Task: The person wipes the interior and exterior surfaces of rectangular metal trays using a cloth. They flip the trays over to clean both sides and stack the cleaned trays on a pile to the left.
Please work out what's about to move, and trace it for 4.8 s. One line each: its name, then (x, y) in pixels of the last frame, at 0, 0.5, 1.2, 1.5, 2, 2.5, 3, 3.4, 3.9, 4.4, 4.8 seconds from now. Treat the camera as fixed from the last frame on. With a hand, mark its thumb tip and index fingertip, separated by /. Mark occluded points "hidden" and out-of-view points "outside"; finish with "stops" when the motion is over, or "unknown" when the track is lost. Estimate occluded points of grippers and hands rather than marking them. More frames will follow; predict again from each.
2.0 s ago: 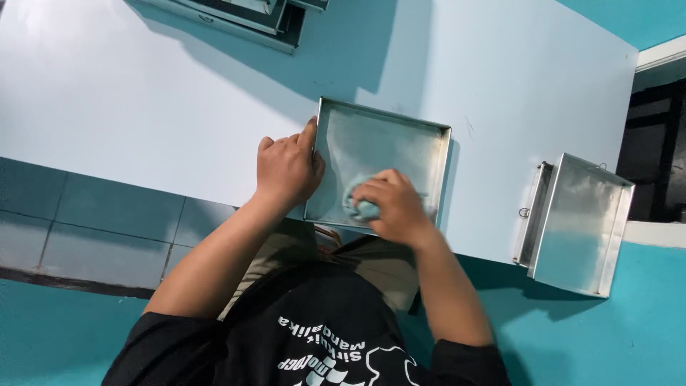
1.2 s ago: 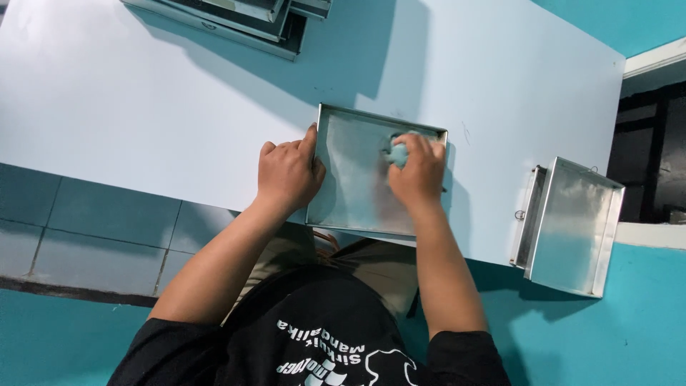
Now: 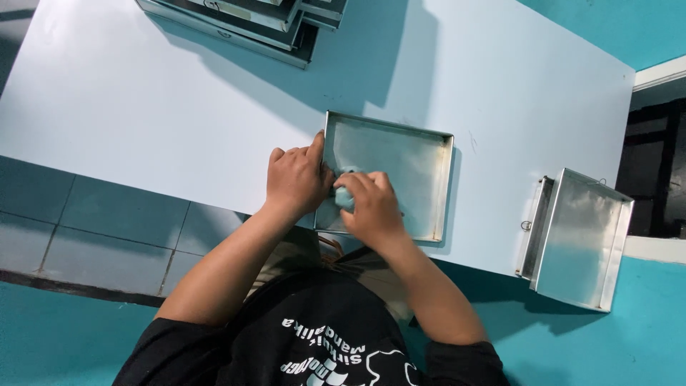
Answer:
light blue-green cloth: (345, 193) (408, 151) (413, 156) (379, 175) (334, 131) (390, 139) (413, 146) (389, 194) (415, 148) (408, 201) (365, 156)
right hand: (349, 209)/(338, 188) (410, 169)/(411, 148) (414, 175)/(417, 152) (381, 189)/(377, 168) (334, 140)/(336, 116) (395, 148)/(403, 130) (418, 150)/(429, 139) (393, 203)/(403, 185) (418, 157)/(428, 141) (419, 213)/(418, 193) (368, 171)/(369, 147)

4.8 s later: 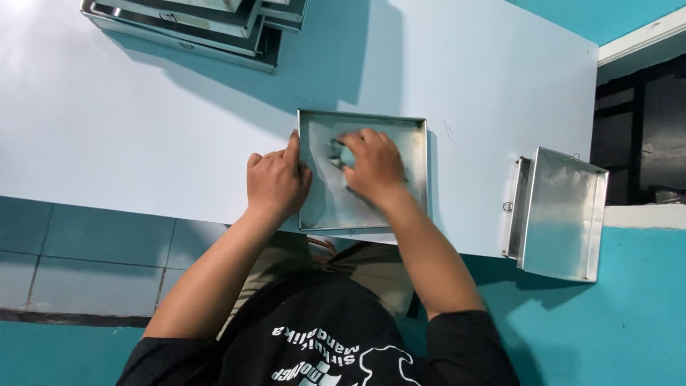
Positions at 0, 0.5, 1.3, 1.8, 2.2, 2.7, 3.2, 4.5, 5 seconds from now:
light blue-green cloth: (343, 154) (322, 174) (352, 207) (461, 207) (464, 152) (359, 170) (374, 161) (367, 133) (313, 136)
right hand: (349, 169)/(346, 145) (329, 191)/(315, 169) (366, 215)/(346, 225) (408, 203)/(410, 214) (404, 143)/(407, 150) (365, 178)/(352, 166) (379, 176)/(372, 152) (374, 148)/(374, 126) (317, 150)/(310, 124)

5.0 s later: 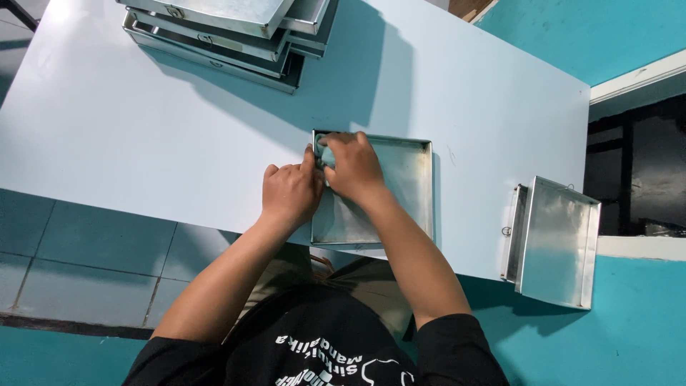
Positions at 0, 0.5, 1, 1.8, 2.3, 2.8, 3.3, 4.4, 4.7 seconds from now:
light blue-green cloth: (326, 153) (346, 195) (376, 168) (384, 179) (327, 219) (371, 219) (397, 201) (324, 156) (330, 182)
right hand: (328, 167)/(324, 142) (352, 210)/(343, 193) (379, 179)/(376, 158) (390, 191)/(383, 175) (340, 237)/(322, 227) (383, 245)/(371, 239) (408, 211)/(400, 202) (322, 163)/(321, 141) (334, 193)/(325, 173)

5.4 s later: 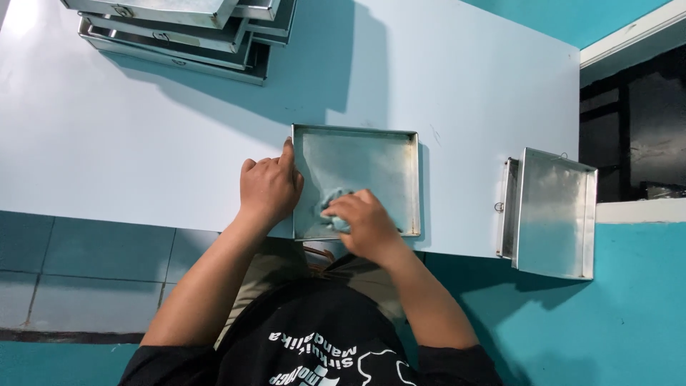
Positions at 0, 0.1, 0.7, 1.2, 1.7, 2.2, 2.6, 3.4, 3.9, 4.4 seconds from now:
light blue-green cloth: (336, 211) (350, 206) (330, 187) (373, 176) (322, 195) (383, 161) (320, 193) (322, 204) (380, 170) (337, 198)
right hand: (344, 231)/(328, 216) (360, 223)/(344, 208) (338, 200)/(329, 182) (376, 191)/(375, 167) (329, 215)/(315, 192) (389, 177)/(388, 155) (327, 215)/(313, 189) (330, 224)/(315, 200) (387, 187)/(384, 166) (346, 217)/(334, 194)

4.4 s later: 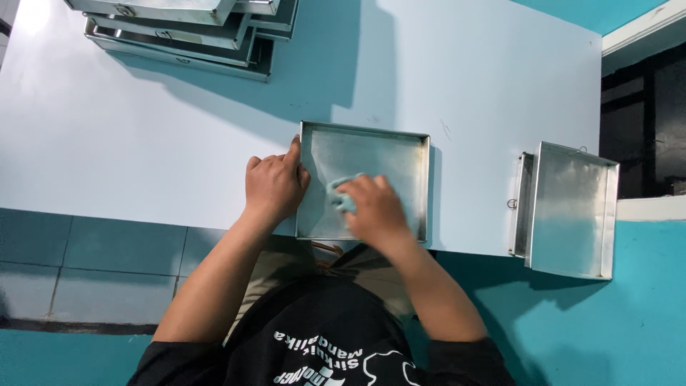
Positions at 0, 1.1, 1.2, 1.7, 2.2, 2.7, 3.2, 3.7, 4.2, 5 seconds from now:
light blue-green cloth: (343, 195) (394, 162) (382, 164) (358, 188) (346, 191) (396, 163) (351, 191) (370, 179) (385, 172) (371, 173)
right hand: (352, 214)/(339, 192) (398, 178)/(400, 156) (387, 182)/(386, 159) (365, 205)/(357, 181) (355, 210)/(345, 186) (403, 182)/(402, 158) (361, 208)/(351, 185) (377, 192)/(371, 168) (391, 188)/(386, 165) (376, 187)/(370, 163)

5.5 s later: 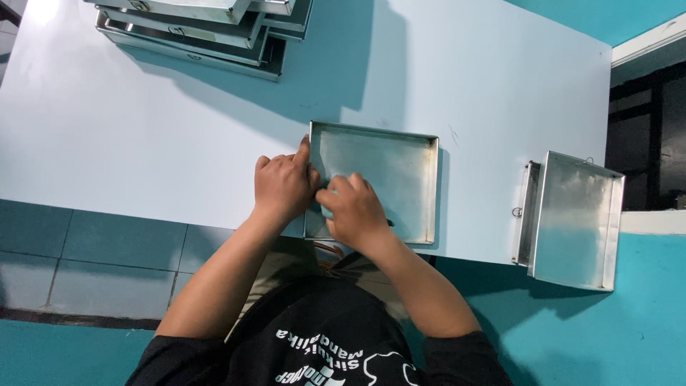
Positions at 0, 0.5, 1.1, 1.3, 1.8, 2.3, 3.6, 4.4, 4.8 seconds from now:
light blue-green cloth: (328, 200) (391, 210) (354, 197) (398, 187) (337, 192) (399, 177) (390, 171) (321, 143) (351, 199)
right hand: (336, 215)/(322, 200) (405, 227)/(392, 220) (360, 216)/(349, 201) (404, 205)/(399, 183) (341, 210)/(326, 192) (407, 194)/(405, 174) (397, 186)/(396, 164) (332, 153)/(330, 143) (358, 216)/(349, 196)

